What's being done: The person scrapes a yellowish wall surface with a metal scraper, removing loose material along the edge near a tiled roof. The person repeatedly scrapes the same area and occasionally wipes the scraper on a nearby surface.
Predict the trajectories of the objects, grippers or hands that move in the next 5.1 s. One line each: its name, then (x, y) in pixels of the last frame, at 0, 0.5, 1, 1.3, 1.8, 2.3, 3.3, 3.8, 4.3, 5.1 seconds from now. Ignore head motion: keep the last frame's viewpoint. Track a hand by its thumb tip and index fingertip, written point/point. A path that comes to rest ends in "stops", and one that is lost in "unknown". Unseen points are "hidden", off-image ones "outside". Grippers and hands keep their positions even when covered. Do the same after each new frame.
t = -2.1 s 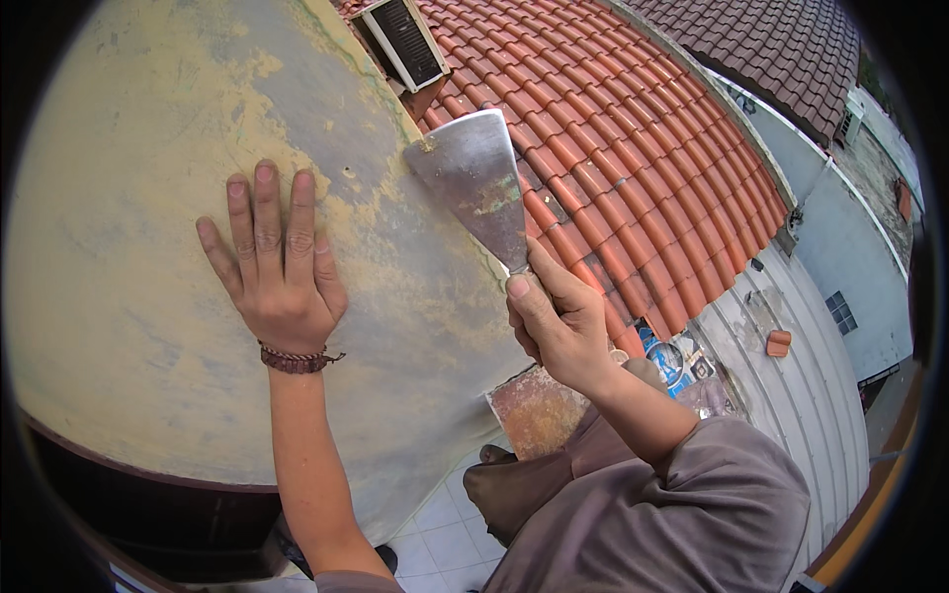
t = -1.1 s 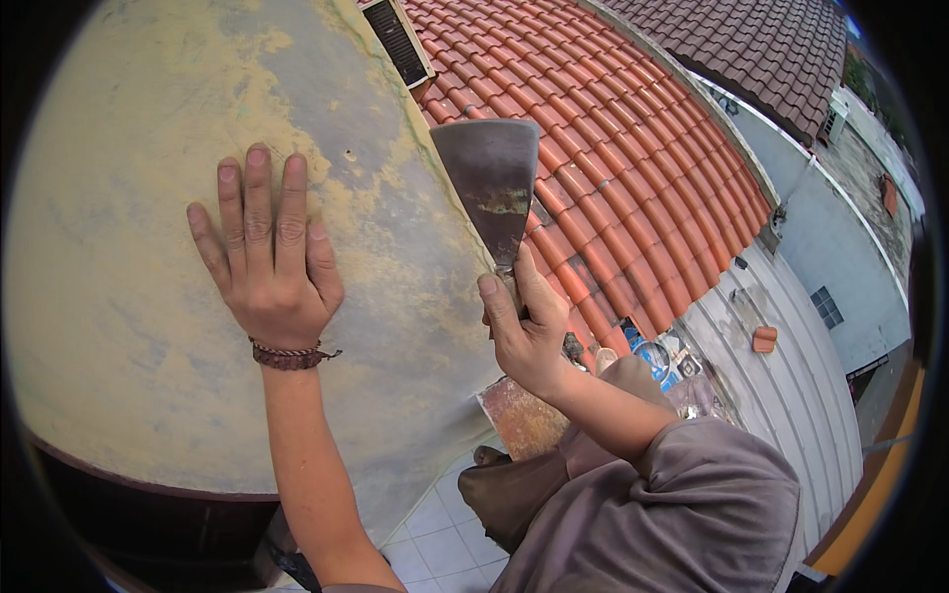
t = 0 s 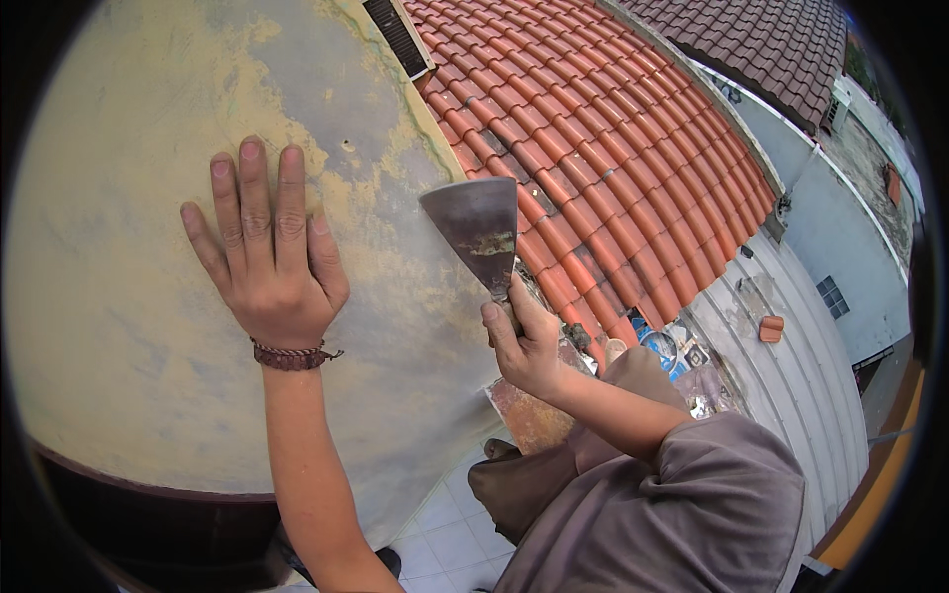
metal paint scraper: (489, 267) (505, 236) (504, 239) (499, 238) (473, 257) (453, 258) (482, 242) (473, 220) (465, 189) (481, 179)
right hand: (481, 301)/(495, 257) (496, 285)/(515, 246) (493, 281)/(512, 237) (492, 281)/(507, 241) (474, 296)/(482, 255) (456, 302)/(465, 259) (469, 294)/(483, 238) (456, 278)/(468, 225) (447, 254)/(461, 195) (485, 223)/(462, 182)

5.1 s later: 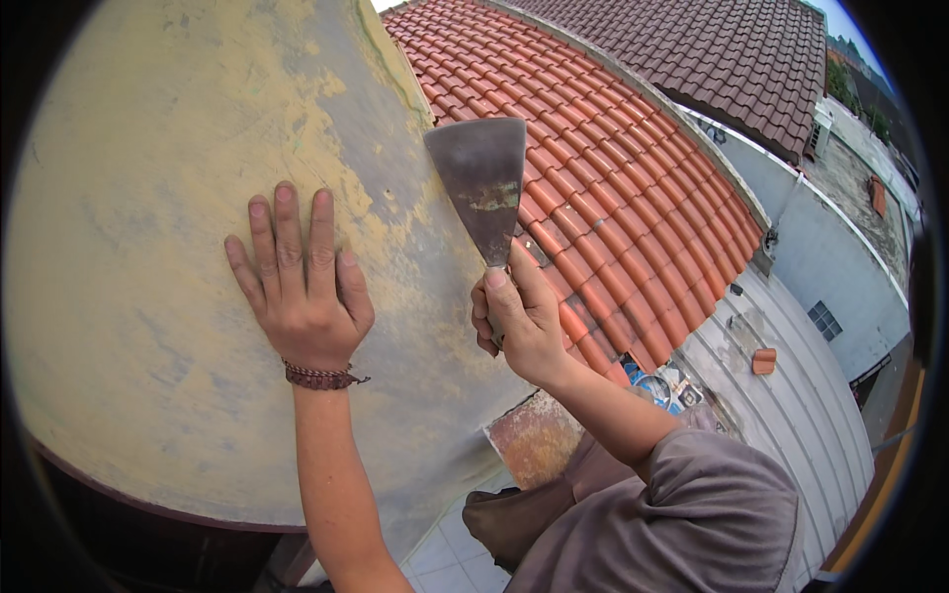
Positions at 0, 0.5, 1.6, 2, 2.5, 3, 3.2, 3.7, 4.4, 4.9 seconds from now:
metal paint scraper: (491, 230) (490, 225) (476, 186) (473, 172) (469, 162) (462, 159) (459, 145) (434, 129) (374, 90) (369, 68)
right hand: (495, 266)/(473, 232) (493, 264)/(477, 221) (496, 218)/(461, 194) (492, 210)/(463, 180) (465, 218)/(468, 167) (455, 219)/(461, 165) (455, 205)/(462, 152) (419, 186)/(433, 132) (410, 186)/(403, 94) (413, 125)/(396, 52)

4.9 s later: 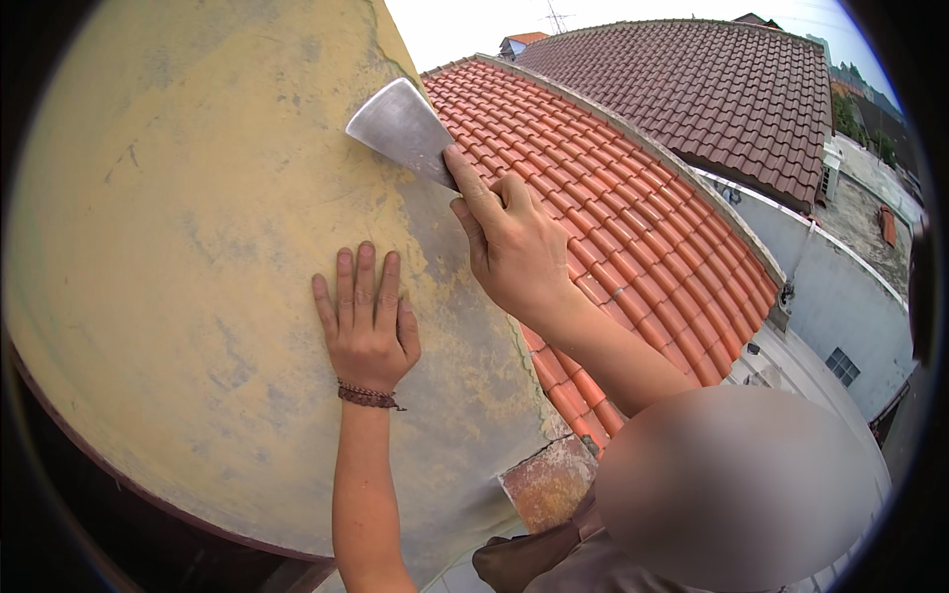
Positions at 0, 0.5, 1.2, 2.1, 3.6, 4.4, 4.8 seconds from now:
metal paint scraper: (432, 160) (424, 145) (432, 147) (452, 102) (438, 17) outside outside
right hand: (461, 206)/(452, 151) (461, 195)/(445, 143) (467, 193)/(449, 140) (489, 180)/(464, 101) (466, 84)/(453, 16) (488, 54)/outside (488, 59)/(443, 7)

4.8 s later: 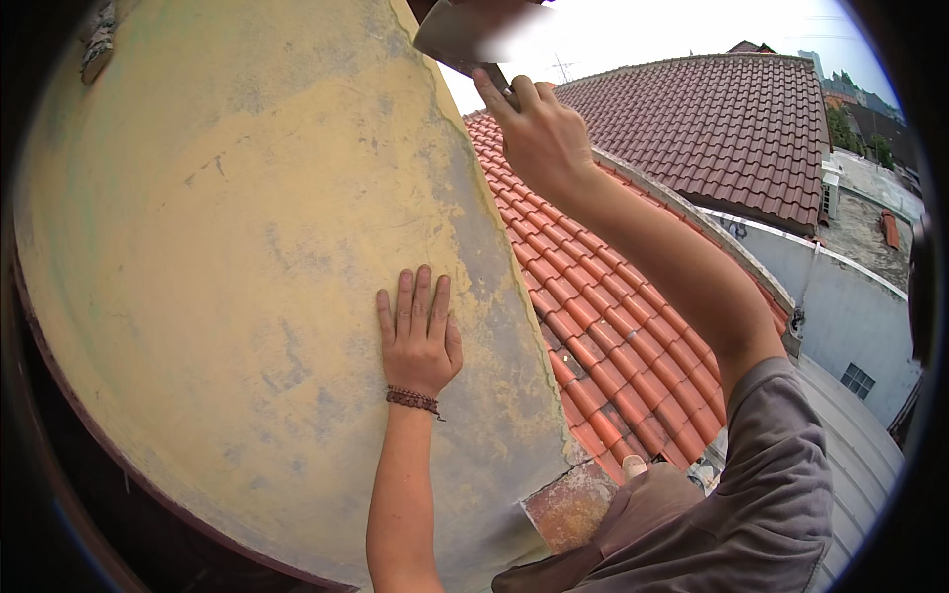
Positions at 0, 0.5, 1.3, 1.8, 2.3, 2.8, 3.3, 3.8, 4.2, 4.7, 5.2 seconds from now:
metal paint scraper: (476, 64) (464, 58) (462, 47) (444, 43) (439, 1) (440, 30) (395, 38) (367, 37) (361, 20) (520, 276) (639, 470)
right hand: (515, 119)/(481, 76) (497, 119)/(470, 65) (487, 108)/(465, 54) (468, 93)/(447, 47) (463, 49)/(435, 3) (464, 90)/(457, 24) (425, 109)/(406, 41) (364, 116)/(381, 41) (344, 105)/(375, 28) (537, 339)/(530, 282) (645, 494)/(646, 471)

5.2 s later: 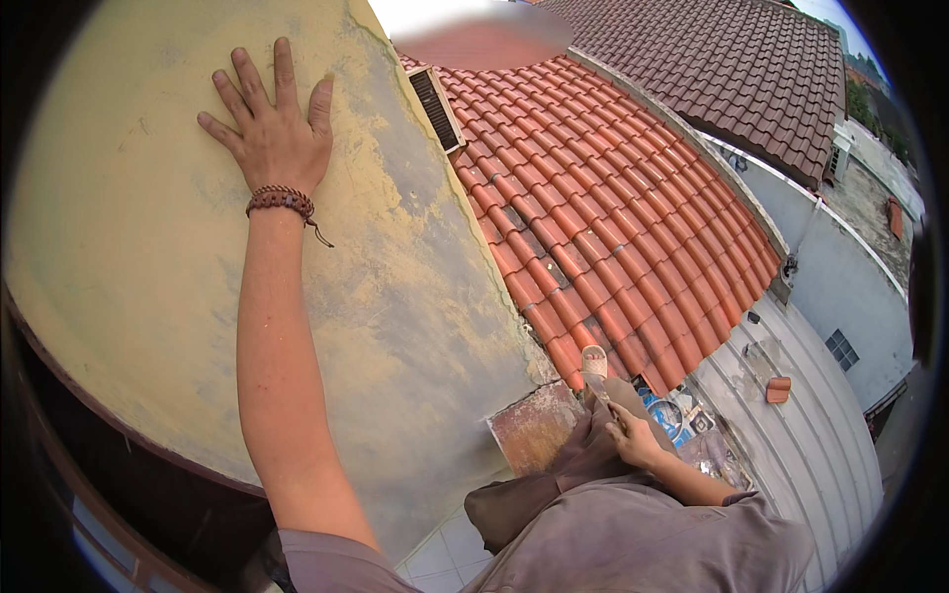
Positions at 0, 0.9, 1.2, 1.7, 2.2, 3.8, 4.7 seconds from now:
metal paint scraper: (603, 400) (524, 304) (429, 222) (359, 131) (330, 95) (246, 75) (251, 66)
left hand: (324, 86)/(281, 41) (316, 172)/(284, 129) (340, 244)/(306, 207) (351, 264)/(317, 231) (369, 285)/(338, 255) (403, 310)/(365, 285) (405, 323)/(365, 294)
right hand: (607, 428)/(611, 403) (546, 348)/(539, 302) (452, 274)/(431, 226) (386, 194)/(366, 133) (351, 151)/(338, 101) (277, 125)/(264, 82) (268, 120)/(261, 73)

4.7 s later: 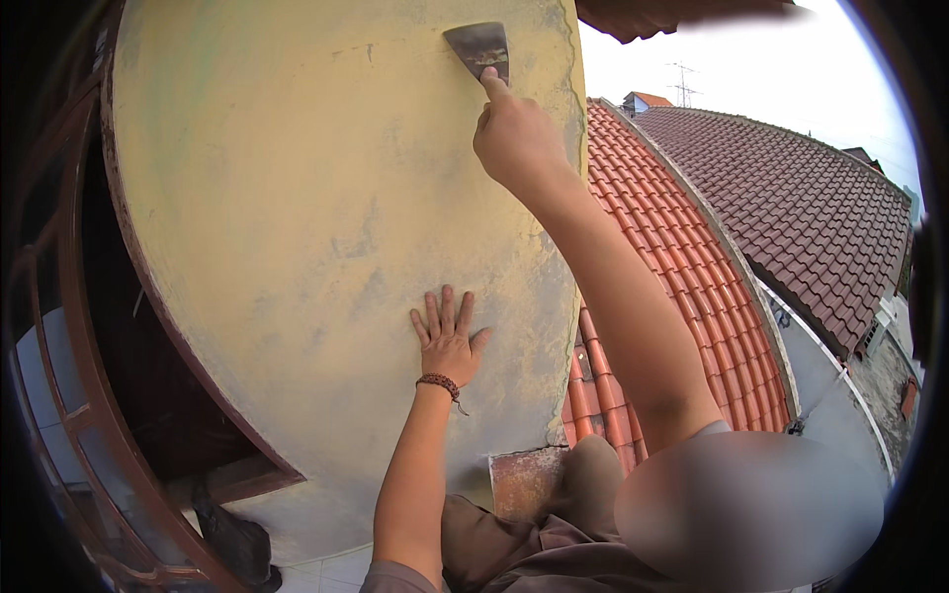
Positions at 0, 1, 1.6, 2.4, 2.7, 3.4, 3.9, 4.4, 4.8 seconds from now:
metal paint scraper: (489, 70) (398, 188) (371, 190) (314, 158) (314, 152) (291, 111) (293, 63) (291, 88) (317, 152)
right hand: (486, 116)/(490, 79) (432, 231)/(399, 191) (412, 224)/(377, 189) (348, 183)/(322, 154) (342, 182)/(321, 154) (318, 137)/(302, 114) (321, 93)/(307, 69) (315, 121)/(302, 91) (350, 189)/(329, 153)

